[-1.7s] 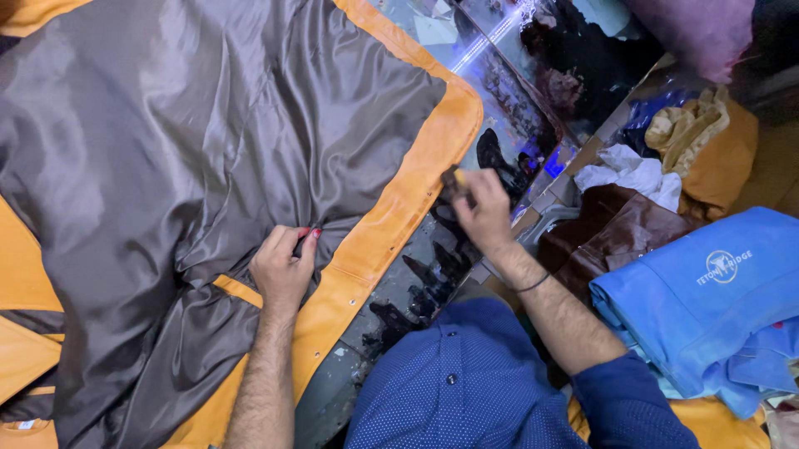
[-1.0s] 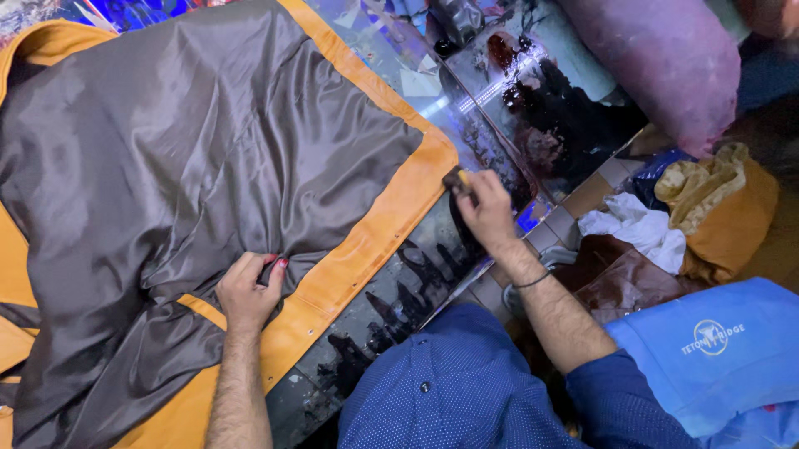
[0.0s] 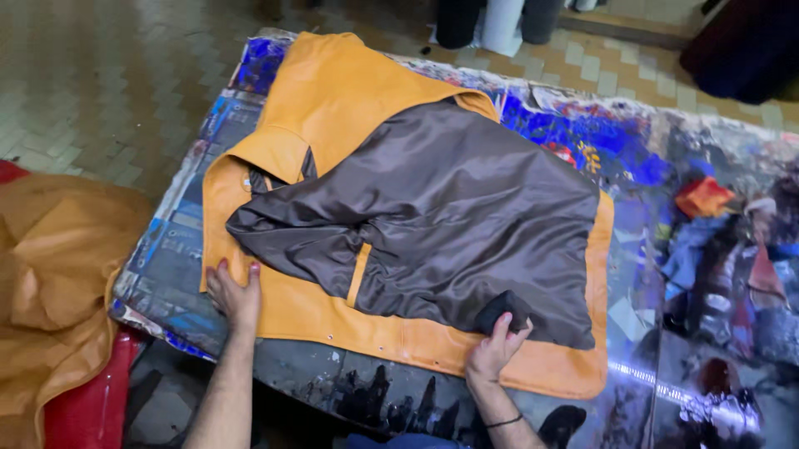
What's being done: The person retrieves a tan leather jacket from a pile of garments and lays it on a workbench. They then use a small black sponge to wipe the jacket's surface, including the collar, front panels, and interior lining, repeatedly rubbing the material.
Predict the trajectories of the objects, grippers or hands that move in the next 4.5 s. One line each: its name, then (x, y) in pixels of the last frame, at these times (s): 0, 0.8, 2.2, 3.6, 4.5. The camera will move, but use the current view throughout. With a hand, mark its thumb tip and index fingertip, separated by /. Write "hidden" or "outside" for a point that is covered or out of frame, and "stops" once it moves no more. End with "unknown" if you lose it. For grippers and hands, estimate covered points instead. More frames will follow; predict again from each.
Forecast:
tan leather jacket with grey lining: (399, 224) (406, 191) (390, 238) (368, 214) (355, 211)
small black sponge: (503, 312) (547, 149) (560, 240) (496, 335) (462, 303)
left hand: (263, 261)/(228, 252) (312, 297)/(297, 286) (242, 349)/(226, 354) (458, 281)/(450, 275) (447, 276)/(441, 272)
right hand: (511, 315)/(516, 308) (559, 136)/(564, 123) (567, 233)/(566, 217) (498, 333)/(511, 324) (468, 301)/(480, 293)

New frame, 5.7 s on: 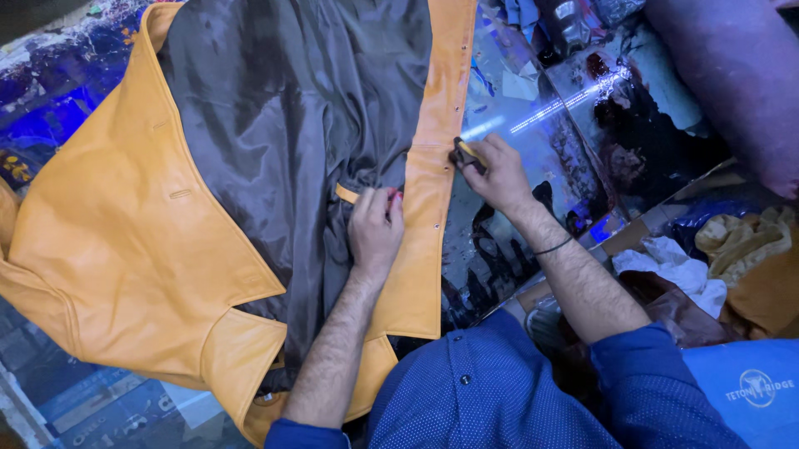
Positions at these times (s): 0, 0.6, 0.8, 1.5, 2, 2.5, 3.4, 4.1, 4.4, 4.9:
tan leather jacket with grey lining: (256, 193) (253, 193) (253, 197) (250, 194) (257, 205) (269, 209) (300, 230) (300, 262) (292, 283) (261, 276)
small black sponge: (466, 155) (439, 189) (402, 240) (440, 198) (417, 294) (411, 214) (441, 247) (442, 296) (422, 305) (383, 281)
left hand: (398, 198)/(390, 191) (387, 193)/(377, 181) (378, 192)/(369, 182) (378, 191)/(369, 180) (384, 239)/(372, 218) (364, 253)/(358, 255) (368, 249)/(361, 250) (377, 289)/(376, 283) (354, 345)/(350, 331) (321, 341)/(319, 327)
right hand: (460, 173)/(460, 156) (436, 204)/(439, 186) (414, 228)/(410, 212) (438, 228)/(433, 211) (438, 279)/(420, 259) (412, 249)/(410, 234) (452, 261)/(448, 250) (446, 319)/(437, 306) (431, 314)/(429, 302) (383, 304)/(380, 294)

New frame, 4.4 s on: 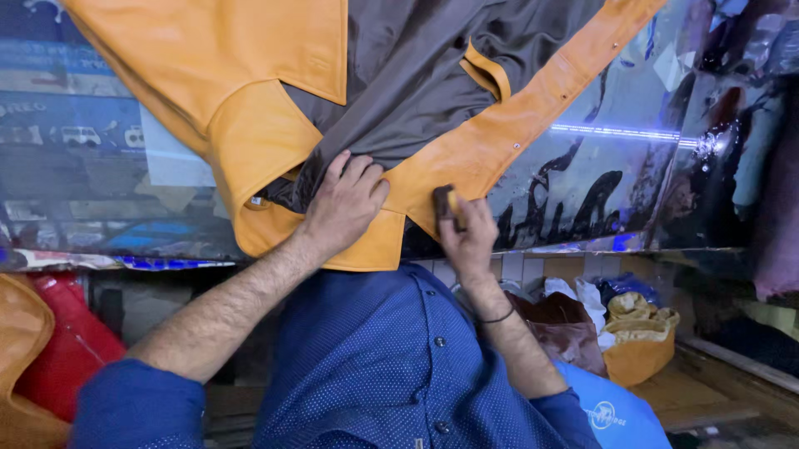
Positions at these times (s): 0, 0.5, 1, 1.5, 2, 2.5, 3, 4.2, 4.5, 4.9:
tan leather jacket with grey lining: (356, 94) (332, 66) (314, 50) (307, 58) (315, 65) (334, 67) (338, 56) (291, 21) outside outside
small black sponge: (446, 203) (431, 157) (432, 181) (379, 197) (388, 194) (338, 188) (326, 198) (370, 177) (433, 174) (508, 106)
left hand: (376, 196)/(379, 181) (345, 172)/(354, 157) (334, 181)/(340, 171) (315, 208)/(315, 184) (319, 187)/(326, 170) (324, 172)/(327, 162) (316, 167)/(322, 156) (303, 185)/(310, 155) (300, 184)/(307, 153) (296, 183)/(304, 155)
right hand: (447, 217)/(455, 205) (415, 180)/(422, 168) (426, 199)/(431, 184) (404, 203)/(408, 184) (406, 209)/(400, 187) (340, 210)/(328, 189) (348, 207)/(332, 186) (382, 194)/(372, 167) (432, 192)/(435, 167) (496, 125)/(508, 110)

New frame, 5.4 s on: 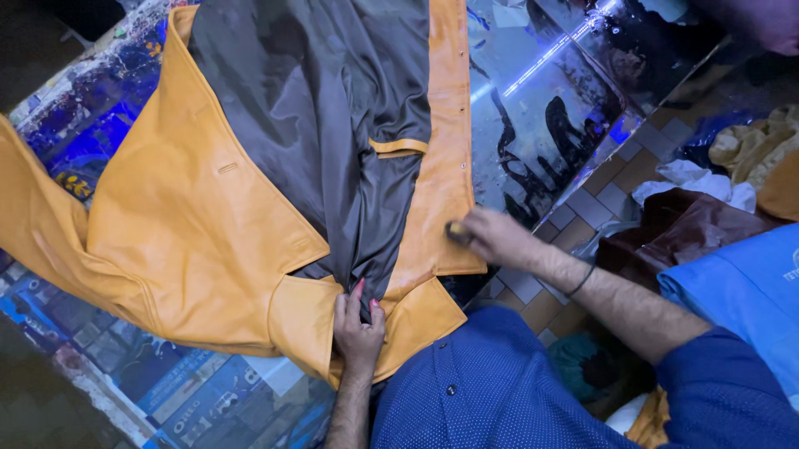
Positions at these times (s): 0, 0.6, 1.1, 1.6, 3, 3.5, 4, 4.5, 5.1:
tan leather jacket with grey lining: (281, 187) (281, 188) (297, 200) (323, 160) (256, 200) (268, 190) (227, 172) (245, 40) (306, 145)
small black sponge: (458, 232) (458, 301) (454, 289) (446, 257) outside (450, 100) (399, 58) (446, 4) (452, 45)
left hand: (372, 303)/(362, 282) (363, 311)/(352, 294) (316, 263)/(270, 249) (227, 267)/(251, 273) (575, 181)/(566, 157) (410, 297)/(391, 304) (272, 373)/(259, 333) (190, 151)/(182, 146) (377, 349)/(359, 331)
right hand: (473, 241)/(463, 226) (461, 301)/(452, 289) (458, 286)/(448, 278) (450, 246)/(438, 239) outside (453, 88)/(437, 91) (395, 50)/(385, 44) outside (446, 35)/(444, 27)

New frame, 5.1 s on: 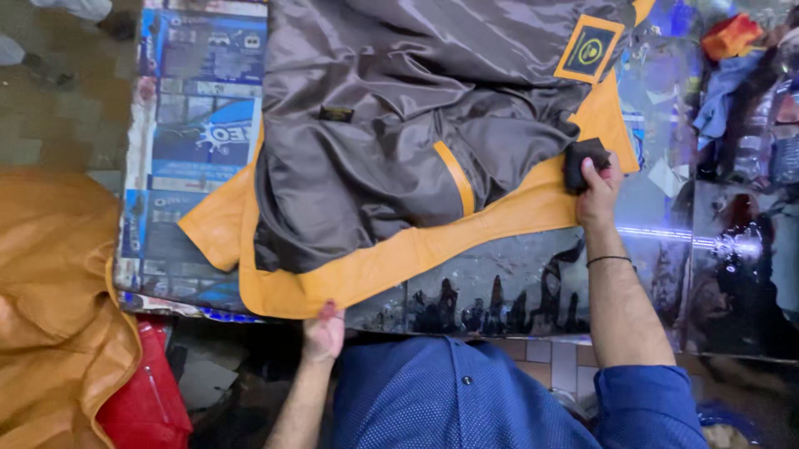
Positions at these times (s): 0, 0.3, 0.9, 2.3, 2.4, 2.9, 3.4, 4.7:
tan leather jacket with grey lining: (418, 125) (415, 133) (434, 176) (425, 144) (425, 142) (419, 132) (426, 146) (425, 148)
small black sponge: (584, 163) (600, 167) (574, 259) (588, 241) (592, 247) (605, 163) (618, 215) (597, 205)
left hand: (318, 299)/(320, 275) (264, 298)/(250, 286) (441, 301)/(445, 293) (534, 203)/(542, 171) (525, 213)/(527, 177) (511, 215)/(516, 205) (539, 246)/(542, 204) (532, 231)/(538, 186)
right hand: (588, 152)/(592, 146) (602, 161)/(602, 154) (588, 259)/(571, 246) (594, 239)/(591, 228) (601, 244)/(595, 233) (620, 164)/(608, 146) (631, 217)/(620, 202) (615, 199)/(600, 183)

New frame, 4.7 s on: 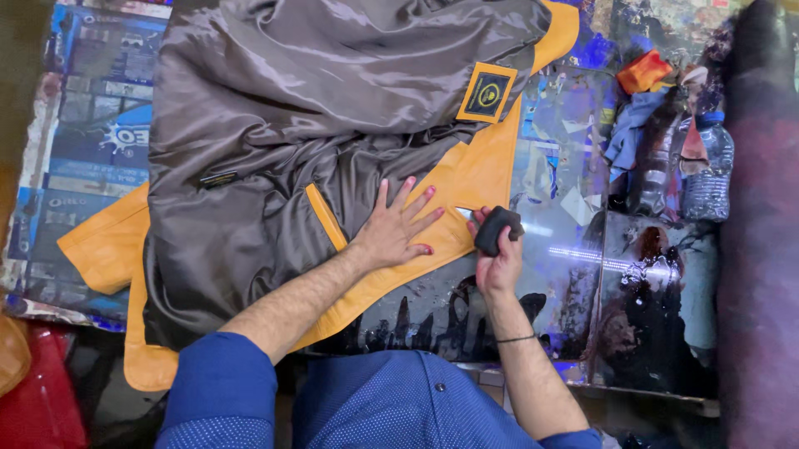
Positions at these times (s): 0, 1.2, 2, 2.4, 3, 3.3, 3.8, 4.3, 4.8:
tan leather jacket with grey lining: (325, 162) (319, 160) (308, 163) (309, 162) (297, 160) (293, 165) stops
small black sponge: (497, 231) (506, 152) (503, 158) (502, 157) (496, 157) (481, 161) (449, 141) (436, 190) (487, 178)
left hand: (431, 252)/(440, 208) (444, 185)/(438, 154) (417, 153)/(420, 143) (425, 166)/(444, 153) (424, 156)/(432, 142) (415, 168)/(426, 144) (418, 169)/(430, 145) (414, 168)/(431, 144) (411, 168)/(425, 150)
right hand: (511, 225)/(502, 209) (511, 148)/(513, 138) (514, 155)/(515, 145) (512, 152)/(513, 143) (507, 150)/(509, 141) (484, 152)/(490, 145) (447, 156)/(451, 139) (436, 184)/(440, 169) (477, 184)/(483, 173)

